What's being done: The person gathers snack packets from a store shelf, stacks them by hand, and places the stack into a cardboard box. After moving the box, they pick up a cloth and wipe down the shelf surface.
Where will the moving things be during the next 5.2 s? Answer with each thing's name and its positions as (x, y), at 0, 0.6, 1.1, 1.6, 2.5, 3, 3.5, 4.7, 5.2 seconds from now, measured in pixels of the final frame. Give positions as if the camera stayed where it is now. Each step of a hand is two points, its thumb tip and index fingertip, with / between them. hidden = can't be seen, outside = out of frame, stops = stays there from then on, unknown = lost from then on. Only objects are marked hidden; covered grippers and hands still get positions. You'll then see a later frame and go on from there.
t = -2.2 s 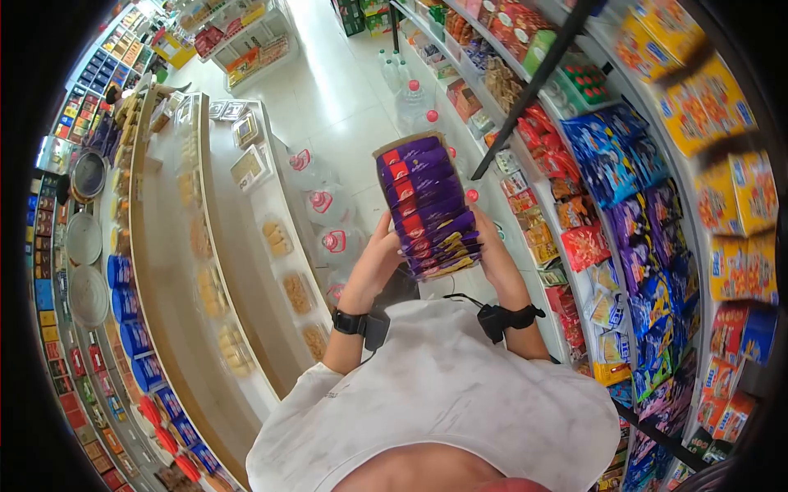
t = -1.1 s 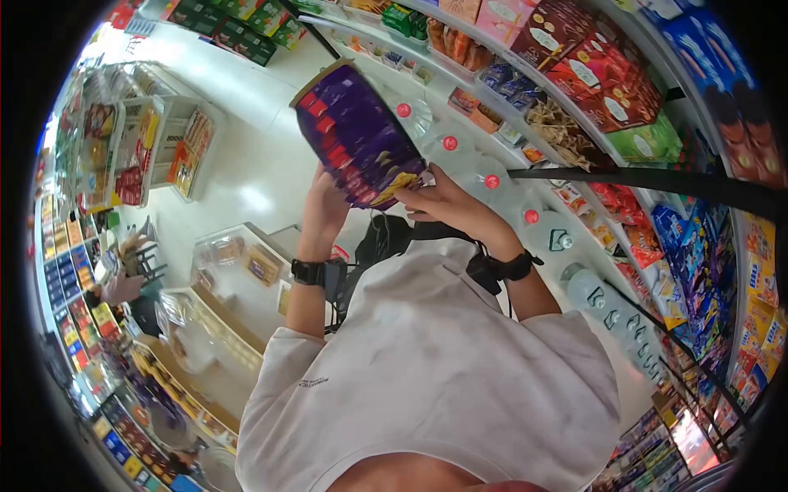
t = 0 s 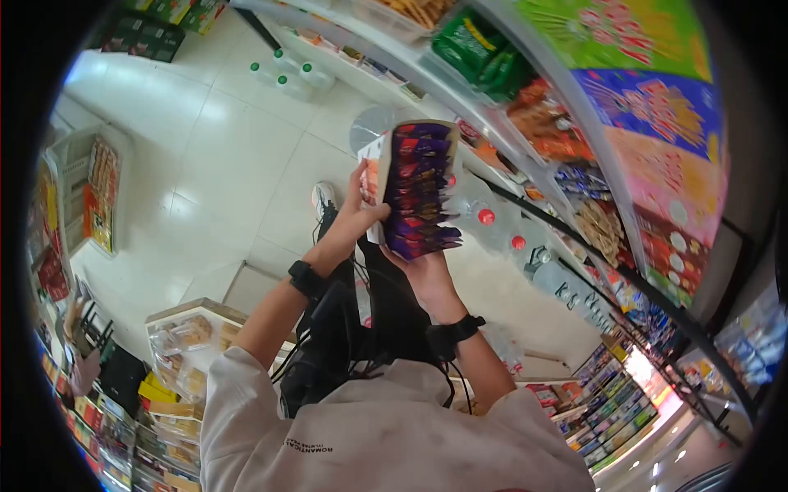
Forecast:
cardboard box of purple snack packets: (412, 188) (400, 143) (406, 133) (415, 126) (440, 107) (438, 107) (435, 106) (421, 101) (421, 101)
left hand: (388, 209)/(368, 162) (396, 190)/(391, 158) (400, 190)/(394, 153) (404, 182)/(399, 145) (387, 174)/(383, 164) (353, 203)/(353, 207) (351, 244)/(331, 237) (347, 259)/(331, 246) (345, 257)/(331, 245)
right hand: (421, 231)/(407, 215) (410, 189)/(400, 179) (412, 171)/(404, 164) (415, 160)/(412, 153) (437, 110)/(430, 109) (437, 113)/(432, 110) (436, 120)/(431, 116) (392, 79)/(381, 88) (382, 78)/(367, 91)

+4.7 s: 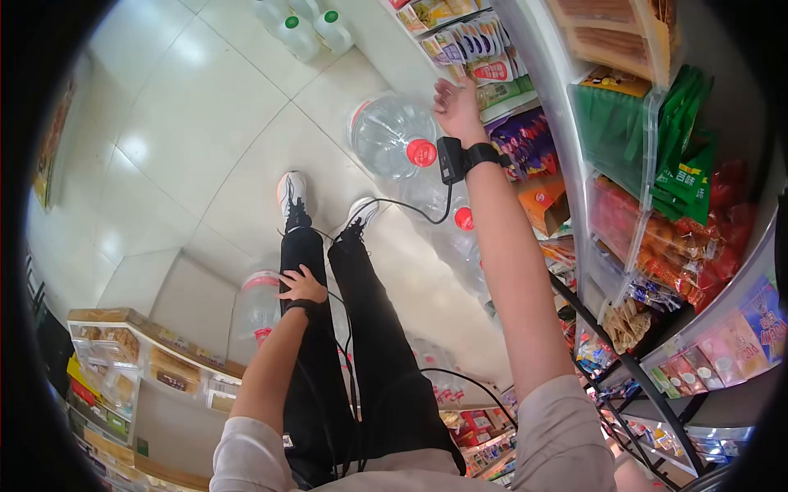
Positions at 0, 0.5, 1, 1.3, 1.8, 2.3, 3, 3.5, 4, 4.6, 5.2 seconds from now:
box of white-and-purple snack packets: (468, 43) (468, 43) (468, 43) (468, 43) (472, 41) (471, 40) (466, 48) (452, 56) (413, 104) outside outside
right hand: (461, 75)/(438, 80) (457, 69)/(424, 77) (440, 43)/(408, 54) (449, 43)/(419, 51) (447, 45)/(419, 53) (449, 47)/(417, 55) (438, 56)/(417, 53) (415, 64)/(401, 60) (392, 161)/(375, 156) outside outside

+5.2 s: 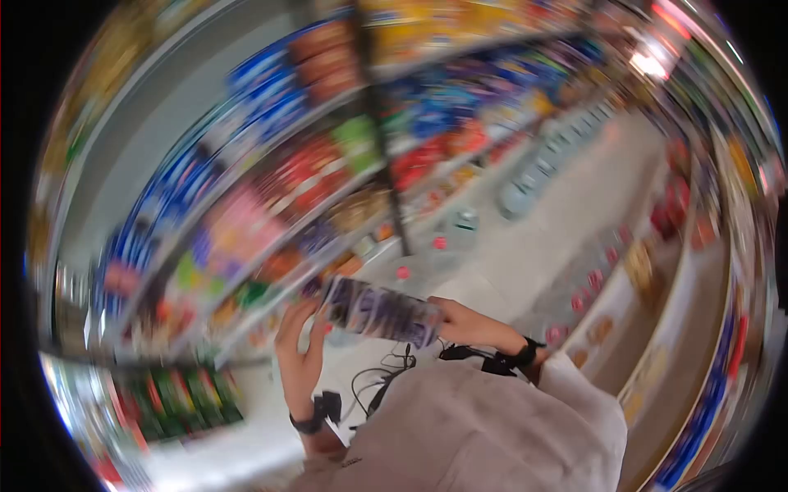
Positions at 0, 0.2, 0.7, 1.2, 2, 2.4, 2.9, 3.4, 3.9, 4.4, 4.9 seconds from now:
box of white-and-purple snack packets: (379, 312) (493, 258) (634, 236) (651, 153) (688, 129) (700, 139) (712, 157) (736, 174) (744, 187) (748, 196) (738, 195)
light gray cloth: hidden hidden hidden (736, 235) (736, 235) (736, 235) (736, 235) (737, 236) (730, 194) (696, 147) (704, 172)
left hand: (320, 319)/(315, 303) (449, 245)/(435, 218) (622, 213)/(611, 207) (637, 136)/(634, 144) (684, 127)/(682, 119) (694, 137)/(697, 138) (706, 152)/(707, 163) (732, 170)/(732, 179) (742, 187)/(743, 195) (747, 197)/(749, 204) (743, 197)/(744, 203)
right hand: (425, 319)/(420, 311) (518, 289)/(515, 295) (628, 269)/(626, 266) (645, 165)/(643, 163) (675, 135)/(672, 135) (688, 135)/(683, 136) (707, 157)/(706, 161) (736, 223)/(738, 227) (734, 180)/(736, 181) (709, 138)/(708, 134) (717, 165)/(717, 166)

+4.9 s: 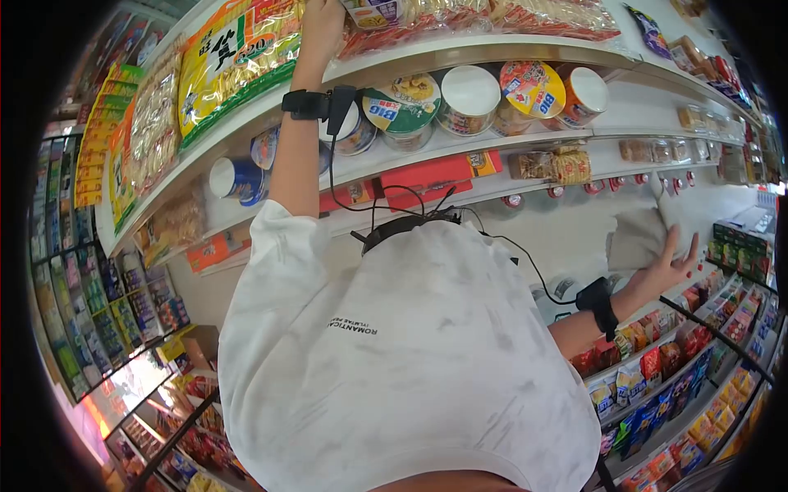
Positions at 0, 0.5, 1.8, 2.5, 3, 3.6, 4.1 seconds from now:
box of white-and-purple snack packets: (376, 10) hidden outside stops
light gray cloth: (645, 234) (617, 171) (326, 158) (370, 120) (392, 107) (347, 133) (416, 10)
left hand: outside (245, 144)/(268, 140) (292, 178)/(282, 168) (297, 109)/(321, 98) (377, 104)/(387, 88) (329, 144)/(331, 129) (291, 52)/(305, 41)
right hand: (676, 230)/(694, 233) (642, 160)/(638, 153) (305, 161)/(310, 142) (386, 92)/(387, 100) (409, 186)/(364, 166) (340, 134)/(342, 120) (406, 36)/outside

